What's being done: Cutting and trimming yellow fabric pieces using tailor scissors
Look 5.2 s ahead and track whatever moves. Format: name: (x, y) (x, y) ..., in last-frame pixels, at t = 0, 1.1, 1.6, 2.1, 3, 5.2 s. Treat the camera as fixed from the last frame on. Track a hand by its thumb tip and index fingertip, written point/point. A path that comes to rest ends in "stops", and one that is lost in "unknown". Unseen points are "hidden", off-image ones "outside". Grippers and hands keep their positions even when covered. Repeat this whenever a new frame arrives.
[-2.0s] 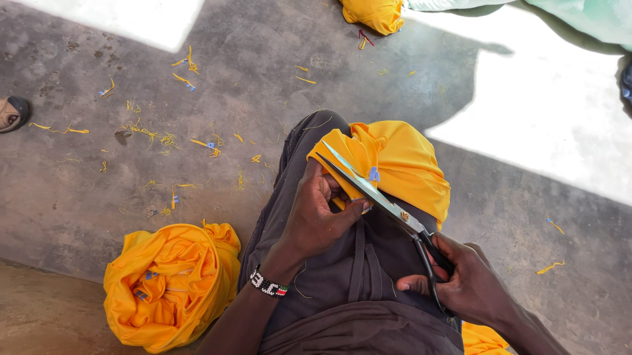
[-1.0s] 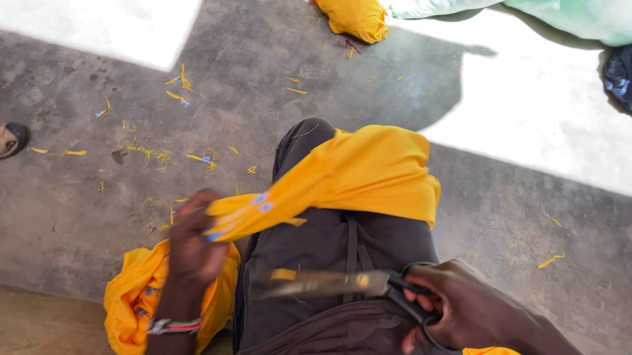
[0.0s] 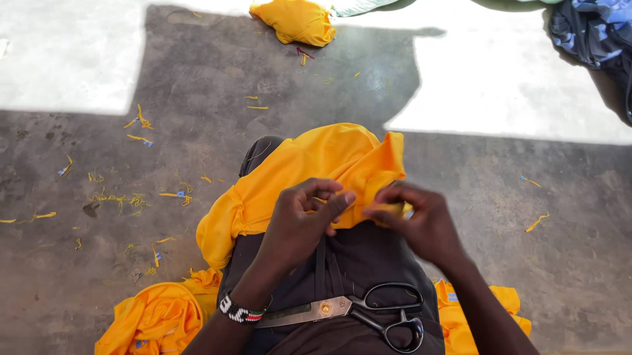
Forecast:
yellow fabric garment: (311, 173) (365, 164) (343, 129) (381, 174) (436, 214) outside
left hand: (349, 198)/(343, 192) outside/(484, 353) (421, 235)/(436, 221) (381, 303)/(394, 291) (187, 204)/(209, 192) (313, 207)/(317, 194)
right hand: (368, 217)/(373, 203) (348, 186)/(337, 187) (435, 217)/(421, 210) (508, 298)/(493, 282) (524, 275)/(503, 250) outside

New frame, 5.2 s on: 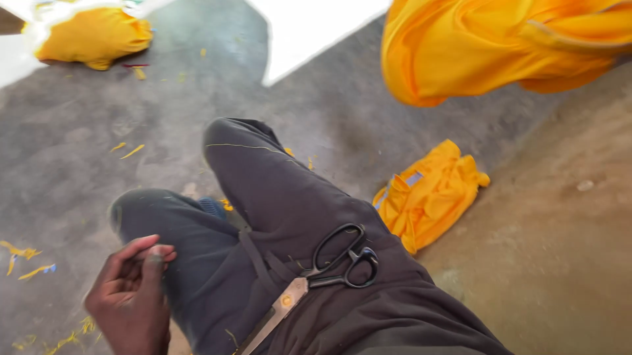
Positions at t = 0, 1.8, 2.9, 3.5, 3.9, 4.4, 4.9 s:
black-handled tailor scissors: (290, 298) (278, 243) (41, 137) (177, 156) outside (197, 135) (207, 169)
yellow fabric garment: (494, 47) hidden (300, 333) stops
yellow fabric garment: hidden outside (186, 238) (130, 239) (186, 185) (219, 251) (239, 234)
left hand: (159, 258)/(153, 244) outside (164, 221)/(147, 210) (25, 317)/(10, 325) (110, 273)/(109, 262) (138, 344)/(147, 354) (210, 243)/(203, 231)
right hand: (592, 51)/(619, 25) (290, 188)/(304, 201) (178, 190)/(177, 167) (221, 189)/(227, 182) (248, 33)/(243, 10) (260, 169)/(262, 159) (259, 191)/(264, 178)

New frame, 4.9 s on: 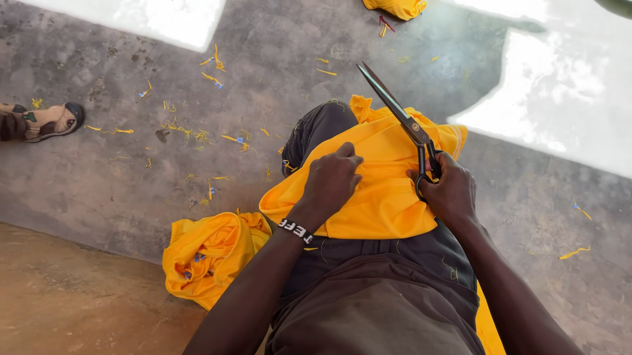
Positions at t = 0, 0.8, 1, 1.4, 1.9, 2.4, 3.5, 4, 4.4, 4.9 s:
black-handled tailor scissors: (415, 128) (415, 130) (416, 131) (444, 165) (425, 179) (421, 143) (395, 139) (365, 91) (423, 77) (428, 138)
yellow fabric garment: (373, 187) (380, 183) (376, 183) (381, 182) (381, 183) (368, 181) (364, 177) (350, 176) (345, 168) (361, 166)
left hand: (357, 174)/(360, 161) (364, 167)/(369, 168) (351, 154)/(355, 155) (343, 144)/(346, 145) (342, 146)/(343, 147) (302, 163)/(299, 167) (306, 136)/(310, 131) (294, 171)/(285, 147) (268, 165)/(270, 159) (258, 180)/(263, 161)
right hand: (415, 176)/(428, 172) (413, 176)/(429, 174) (414, 176)/(432, 173) (455, 217)/(493, 210) (444, 228)/(476, 222) (414, 191)/(430, 190) (412, 184)/(424, 175) (359, 135)/(379, 137) (422, 137)/(428, 128) (427, 188)/(430, 175)

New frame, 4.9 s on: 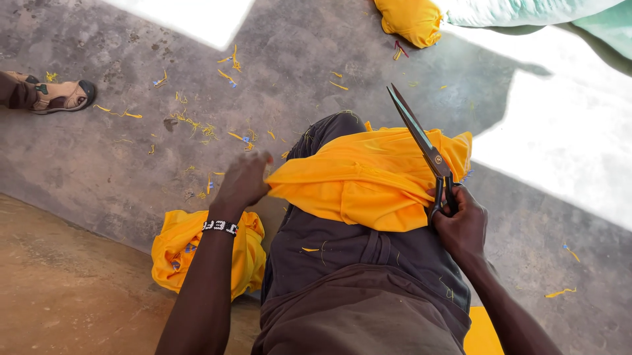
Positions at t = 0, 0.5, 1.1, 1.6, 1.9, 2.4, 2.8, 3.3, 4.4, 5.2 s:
black-handled tailor scissors: (436, 160) (431, 158) (427, 154) (427, 157) (433, 167) (455, 202) (443, 200) (450, 198) (426, 194) (430, 190)
yellow fabric garment: (367, 179) (384, 180) (382, 180) (383, 183) (380, 186) (386, 182) (387, 177) (381, 178) stops
left hand: (264, 182)/(271, 164) (368, 181)/(376, 174) (356, 184)/(361, 182) (365, 169)/(366, 177) (365, 172)/(365, 175) (365, 173)/(365, 174) (363, 175)/(365, 176) (353, 175)/(358, 160) (337, 175)/(340, 172) (333, 168)/(335, 167)
right hand: (430, 208)/(434, 196) (427, 205)/(430, 194) (428, 205)/(431, 195) (427, 208)/(433, 199) (438, 217)/(459, 209) (479, 256)/(516, 250) (472, 248)/(500, 240) (464, 249)/(497, 247) (447, 237)/(475, 225) (449, 231)/(475, 229)

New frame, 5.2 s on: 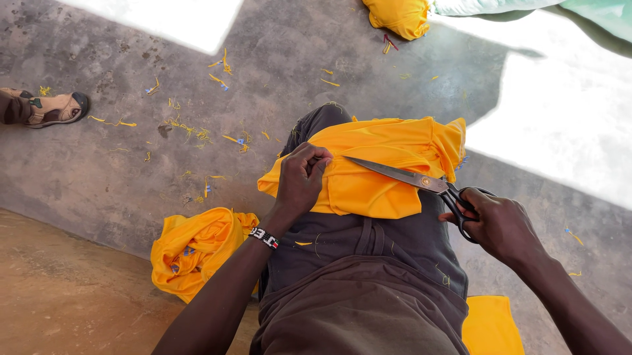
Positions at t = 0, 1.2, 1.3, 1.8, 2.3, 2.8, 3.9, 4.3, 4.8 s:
black-handled tailor scissors: (425, 181) (419, 176) (419, 175) (421, 182) (398, 179) (370, 138) (599, 40) (569, 167) (414, 169)
yellow fabric garment: (370, 170) (367, 173) (365, 171) (367, 172) (373, 167) (362, 171) (418, 155) (397, 145) (365, 158)
left hand: (327, 161)/(328, 161) (265, 155)/(256, 124) (280, 158)/(275, 130) (324, 163)/(322, 163) (331, 171)/(328, 166) (280, 174)/(271, 166) (334, 142)/(336, 132) (292, 82)/(296, 68) (396, 207)/(397, 207)
right hand: (445, 221)/(471, 218) (430, 218)/(464, 212) (432, 219)/(468, 212) (441, 222)/(470, 206) (444, 211)/(446, 189) (382, 187)/(402, 177) (567, 120)/(589, 105) (531, 224)/(549, 214) (408, 220)/(426, 217)

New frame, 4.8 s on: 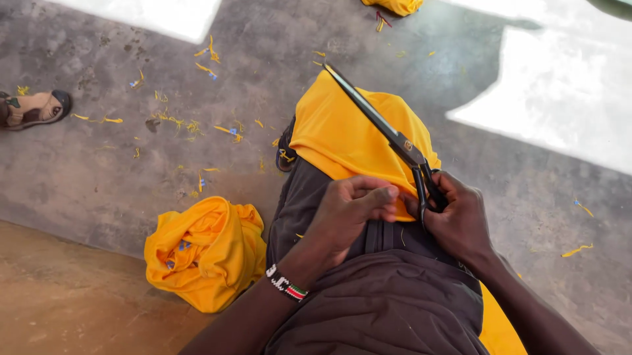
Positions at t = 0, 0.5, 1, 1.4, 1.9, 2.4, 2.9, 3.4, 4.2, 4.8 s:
black-handled tailor scissors: (406, 147) (427, 164) (481, 224) (465, 216) (459, 214) (456, 212) (453, 207) (447, 202) stops
yellow fabric garment: (355, 138) (361, 135) (367, 129) (370, 129) (369, 128) (371, 130) (369, 128) (369, 133) stops
left hand: (389, 186)/(391, 186) (396, 184)/(399, 179) (406, 192)/(399, 168) (405, 199)/(398, 169) (407, 194)/(398, 163) (407, 198)/(398, 169) (397, 187)/(389, 152) (393, 182)/(386, 153) (396, 190)/(380, 146) (381, 176)/(372, 148)
right hand: (402, 199)/(420, 195) (424, 227)/(445, 223) (483, 289)/(516, 283) (465, 280)/(504, 273) (463, 281)/(503, 273) (459, 286)/(503, 269) (454, 276)/(496, 265) (449, 273)/(490, 263) (443, 273)/(486, 260) (444, 272)/(482, 264)

